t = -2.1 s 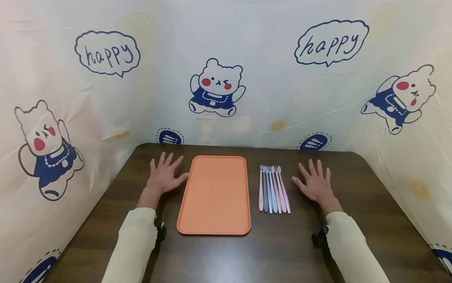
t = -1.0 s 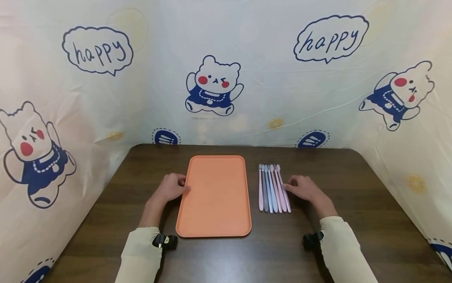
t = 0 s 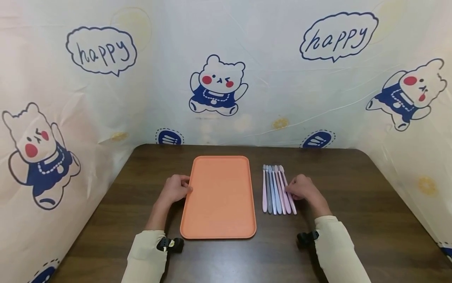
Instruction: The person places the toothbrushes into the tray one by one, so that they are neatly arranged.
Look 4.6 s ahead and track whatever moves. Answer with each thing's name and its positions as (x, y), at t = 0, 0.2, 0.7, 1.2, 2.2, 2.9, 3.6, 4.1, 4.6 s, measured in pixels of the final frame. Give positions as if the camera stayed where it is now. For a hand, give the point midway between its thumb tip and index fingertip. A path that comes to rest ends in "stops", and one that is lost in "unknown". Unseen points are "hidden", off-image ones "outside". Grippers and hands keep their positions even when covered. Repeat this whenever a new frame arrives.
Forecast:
slim pink toothbrush: (289, 192) (289, 192) (290, 191) (283, 186) (269, 185) (257, 186) (247, 186) (242, 187) (236, 188)
right hand: (282, 192) (281, 192) (282, 189) (276, 184) (263, 183) (250, 183) (241, 184) (236, 185) (229, 186)

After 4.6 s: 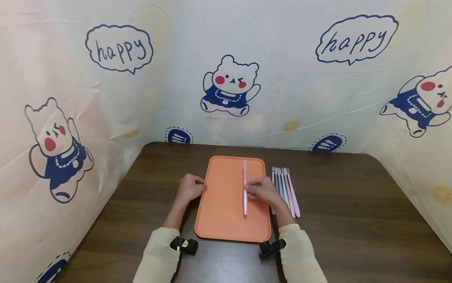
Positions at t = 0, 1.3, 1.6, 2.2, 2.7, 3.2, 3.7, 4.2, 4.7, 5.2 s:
slim pink toothbrush: (245, 189) (221, 191) stops
right hand: (239, 187) (214, 190) (212, 190) (213, 191) (215, 189) (220, 186) (231, 183) (245, 184) (261, 183) (281, 185)

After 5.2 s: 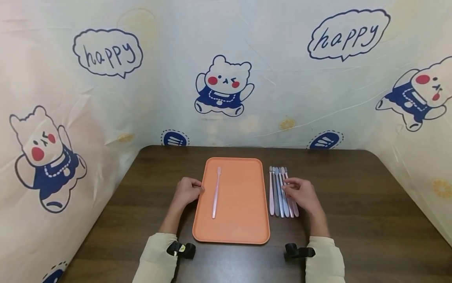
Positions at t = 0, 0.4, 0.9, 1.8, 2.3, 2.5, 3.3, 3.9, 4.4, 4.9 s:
pink toothbrush with wide handle and gray bristles: (293, 203) (293, 203) (293, 203) (298, 197) (298, 196) (300, 195) (293, 191) (280, 191) (269, 190) (262, 189)
right hand: (278, 185) (289, 191) (289, 196) (289, 198) (289, 198) (290, 196) (280, 189) (270, 186) (262, 185) (256, 186)

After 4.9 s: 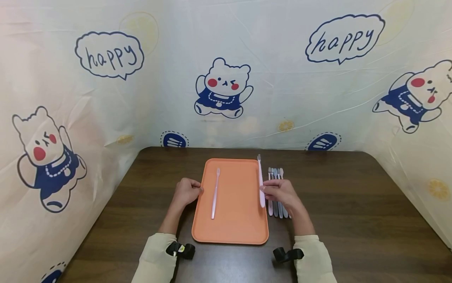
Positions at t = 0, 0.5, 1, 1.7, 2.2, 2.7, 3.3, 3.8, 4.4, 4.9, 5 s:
pink toothbrush with wide handle and gray bristles: (261, 183) (254, 185) (246, 190) (236, 192) (230, 193) (228, 193) (224, 194) stops
right hand: (255, 187) (248, 189) (240, 192) (230, 195) (224, 195) (221, 196) (216, 200) (216, 201) (217, 200) (223, 198) (225, 198)

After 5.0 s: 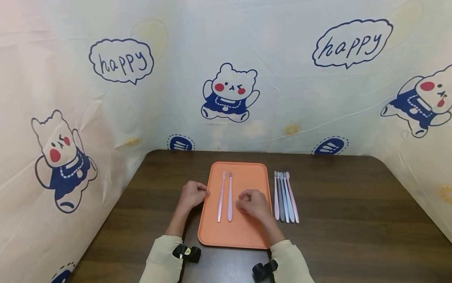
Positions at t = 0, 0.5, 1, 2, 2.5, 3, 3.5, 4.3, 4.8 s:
right hand: (231, 201) (242, 198) (252, 196) (278, 194) (291, 198) (291, 202) stops

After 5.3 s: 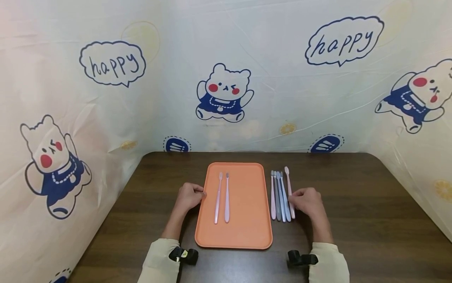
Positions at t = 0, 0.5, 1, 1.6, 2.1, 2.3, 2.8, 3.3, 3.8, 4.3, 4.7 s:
slim pink toothbrush: (290, 194) (283, 190) (271, 188) (263, 189) (257, 190) (254, 191) (246, 193) (242, 194) (239, 197) stops
right hand: (285, 200) (278, 196) (266, 195) (258, 196) (252, 196) (248, 197) (240, 198) (236, 200) (232, 203) stops

